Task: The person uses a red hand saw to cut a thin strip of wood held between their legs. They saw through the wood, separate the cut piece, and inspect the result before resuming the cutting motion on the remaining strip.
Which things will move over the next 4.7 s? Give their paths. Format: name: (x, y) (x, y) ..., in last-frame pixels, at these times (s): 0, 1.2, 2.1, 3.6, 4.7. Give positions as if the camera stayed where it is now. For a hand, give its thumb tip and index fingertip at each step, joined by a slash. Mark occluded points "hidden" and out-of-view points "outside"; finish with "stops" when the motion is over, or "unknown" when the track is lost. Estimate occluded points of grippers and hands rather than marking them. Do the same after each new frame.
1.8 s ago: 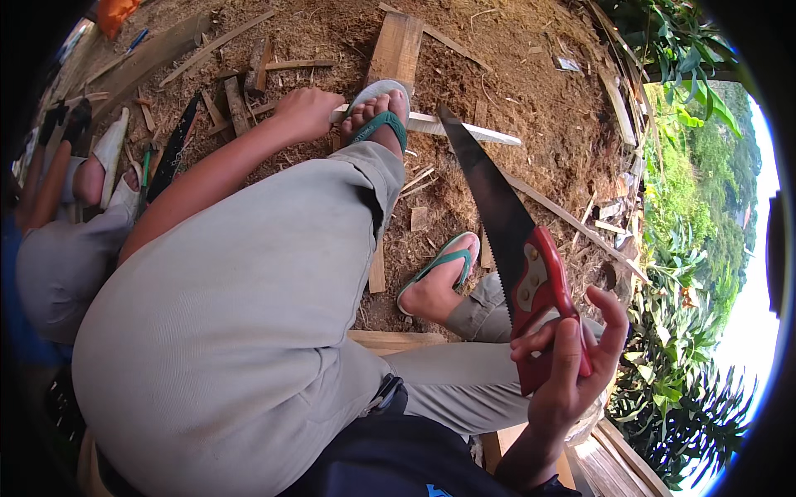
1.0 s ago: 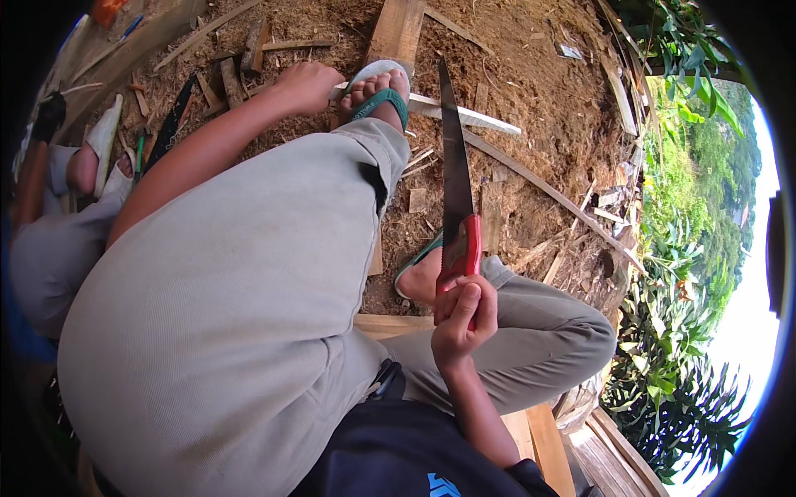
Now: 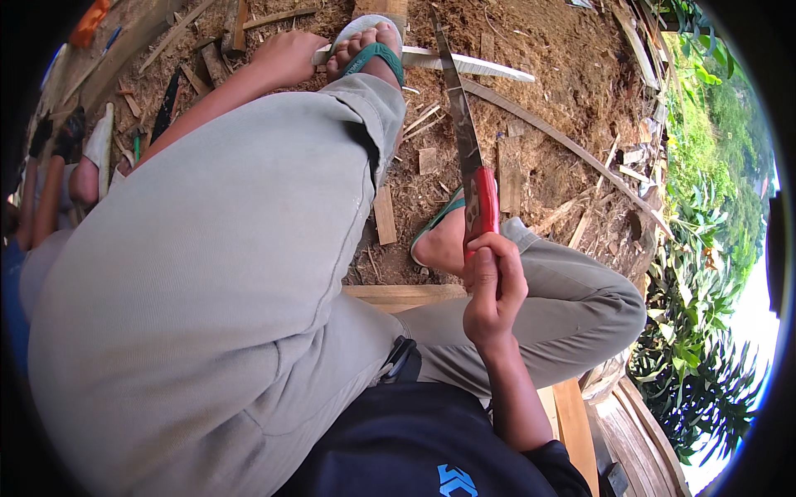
red-handled hand saw: (470, 155) (501, 212) (509, 199) (513, 157) (486, 157)
right hand: (484, 252)/(476, 245) (503, 316)/(499, 305) (524, 307)/(514, 301) (529, 223)/(515, 220) (500, 244)/(494, 239)

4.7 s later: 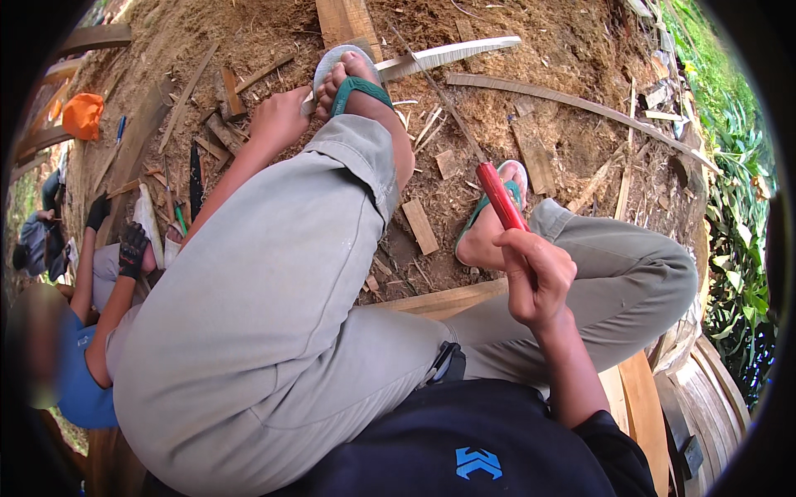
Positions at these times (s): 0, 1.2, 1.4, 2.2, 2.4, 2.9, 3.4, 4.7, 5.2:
red-handled hand saw: (478, 154) (497, 138) (495, 151) (510, 149) (506, 154) (498, 165) (494, 179) (496, 176) (498, 172)
left hand: (302, 109)/(306, 100) (308, 110)/(307, 105) (307, 109)/(306, 106) (302, 114)/(309, 114) (304, 115)/(308, 115) (302, 116)/(302, 116) (303, 114)/(305, 113) (304, 108)/(306, 93) (306, 104)/(302, 87)
right hand: (514, 239)/(506, 236) (537, 227)/(523, 222) (531, 239)/(519, 234) (550, 240)/(540, 237) (548, 249)/(539, 247) (540, 264)/(530, 261) (531, 278)/(521, 277) (534, 273)/(525, 273) (536, 270)/(526, 269)

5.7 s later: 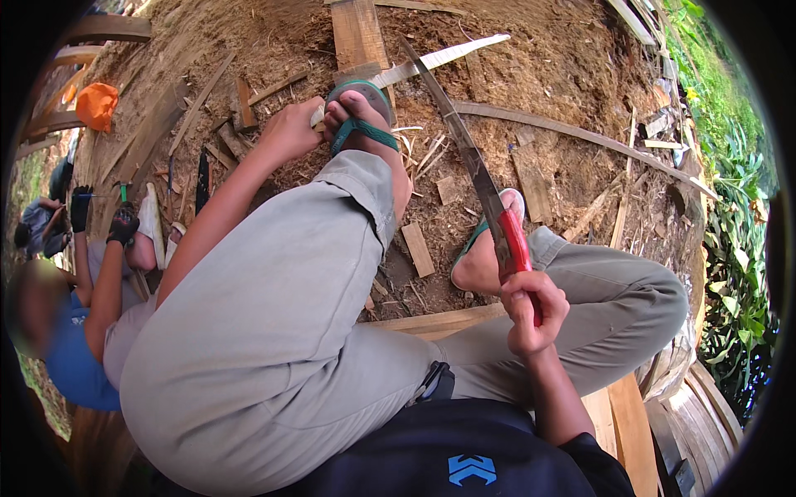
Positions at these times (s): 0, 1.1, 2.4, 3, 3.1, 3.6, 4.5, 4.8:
red-handled hand saw: (488, 196) (474, 216) (515, 190) (510, 188) (511, 190) (513, 195) (479, 150) (484, 163)
thin pale tapered wood strip: (402, 71) (410, 86) stops
right hand: (518, 289)/(508, 288) (488, 318)/(477, 315) (575, 295)/(572, 278) (566, 320)/(569, 301) (566, 321)/(569, 304) (561, 330)/(563, 315) (542, 254)/(535, 237) (540, 270)/(534, 255)

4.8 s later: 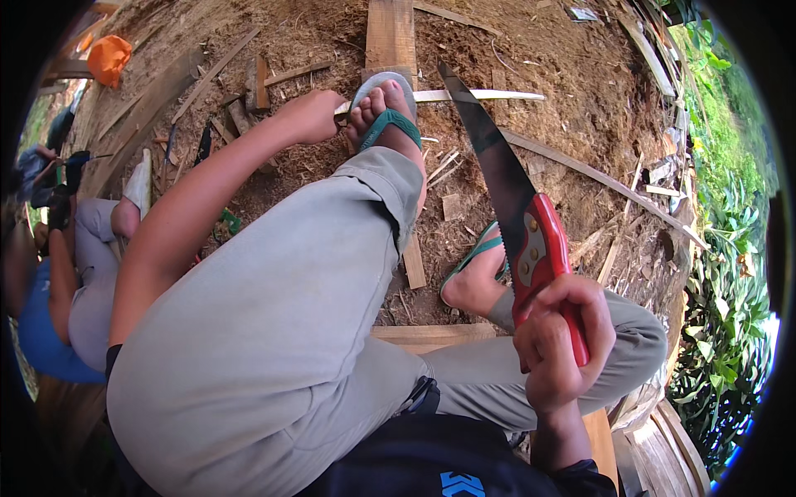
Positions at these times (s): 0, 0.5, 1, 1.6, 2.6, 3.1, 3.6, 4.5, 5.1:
red-handled hand saw: (514, 196) (502, 173) (503, 183) (538, 223) (518, 159) (542, 155) (521, 144) (504, 168) (548, 201)
right hand: (549, 307)/(546, 292) (540, 276)/(535, 267) (546, 290)/(544, 280) (568, 340)/(567, 329) (513, 271)/(513, 250) (529, 256)/(532, 245) (524, 247)/(524, 235) (544, 266)/(539, 253) (600, 316)/(603, 306)

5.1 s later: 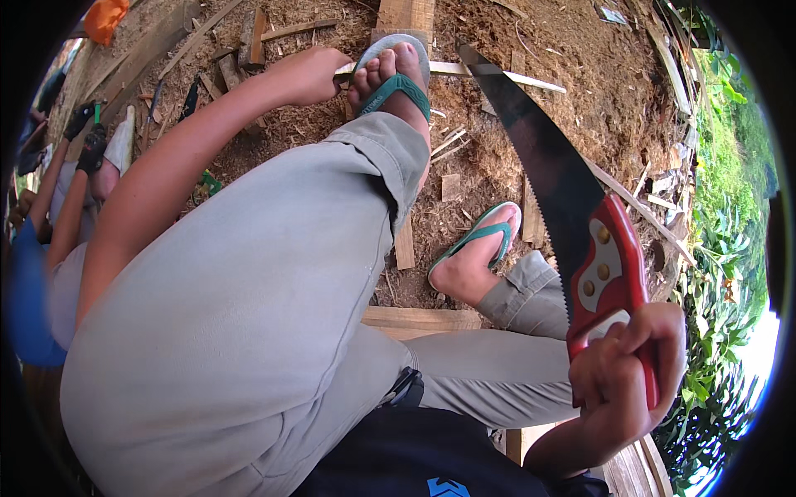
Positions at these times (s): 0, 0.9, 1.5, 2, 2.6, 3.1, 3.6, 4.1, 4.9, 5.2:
red-handled hand saw: (575, 205) (567, 192) (546, 107) (575, 163) (564, 154) (528, 130) (541, 160) (566, 208) (528, 170) (557, 182)
thin pale tapered wood strip: (446, 68) (444, 68) (432, 71) (431, 69) (445, 71) (440, 68) (439, 72) (442, 66) (434, 52) (438, 67)
left hand: (339, 83)/(336, 76) (328, 86)/(336, 78) (325, 88)/(326, 83) (325, 86)/(323, 82) (330, 88)/(335, 83) (330, 85)/(331, 78) (336, 86)/(331, 80) (333, 89)/(335, 83) (328, 76)/(332, 56) (320, 81)/(332, 58)
right hand: (613, 339)/(618, 329) (573, 287)/(572, 269) (542, 236)/(535, 219) (591, 289)/(596, 275) (579, 264)/(583, 250) (558, 222)/(556, 208) (574, 274)/(576, 259) (575, 325)/(578, 320) (548, 281)/(552, 271) (559, 298)/(563, 295)

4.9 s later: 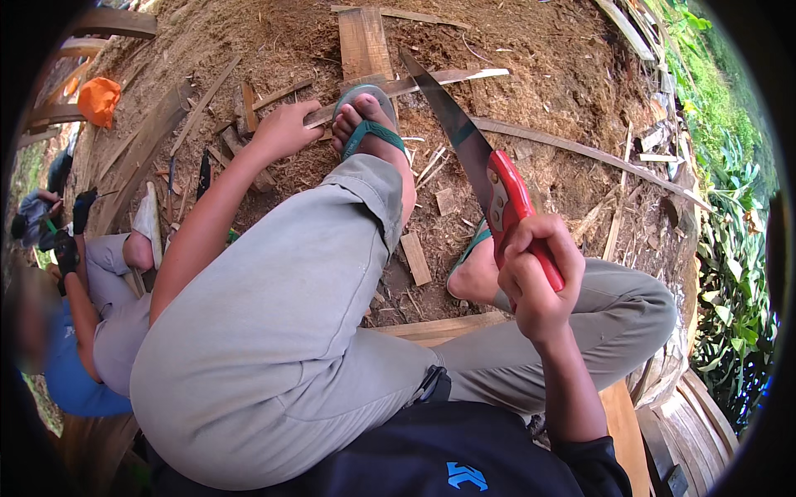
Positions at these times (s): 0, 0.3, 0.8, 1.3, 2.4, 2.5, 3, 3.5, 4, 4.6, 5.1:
red-handled hand saw: (480, 165) (513, 168) (482, 191) (481, 201) (491, 217) (490, 223) (488, 181) (477, 171) (491, 193) (479, 164) (469, 143)
left hand: (319, 129)/(319, 111) (313, 135)/(319, 113) (314, 137)/(321, 114) (320, 139)/(319, 120) (318, 134)/(321, 119) (317, 134)/(324, 118) (316, 133)/(323, 116) (313, 136)/(319, 122) (313, 135)/(316, 121) stops
right hand: (524, 254)/(524, 244) (545, 269)/(546, 264) (513, 291)/(513, 287) (516, 310)/(513, 303) (528, 335)/(523, 328) (528, 340)/(522, 336) (542, 277)/(543, 272) (523, 268)/(521, 261) (527, 302)/(520, 295) (516, 265)/(524, 263) (500, 224)/(501, 217)

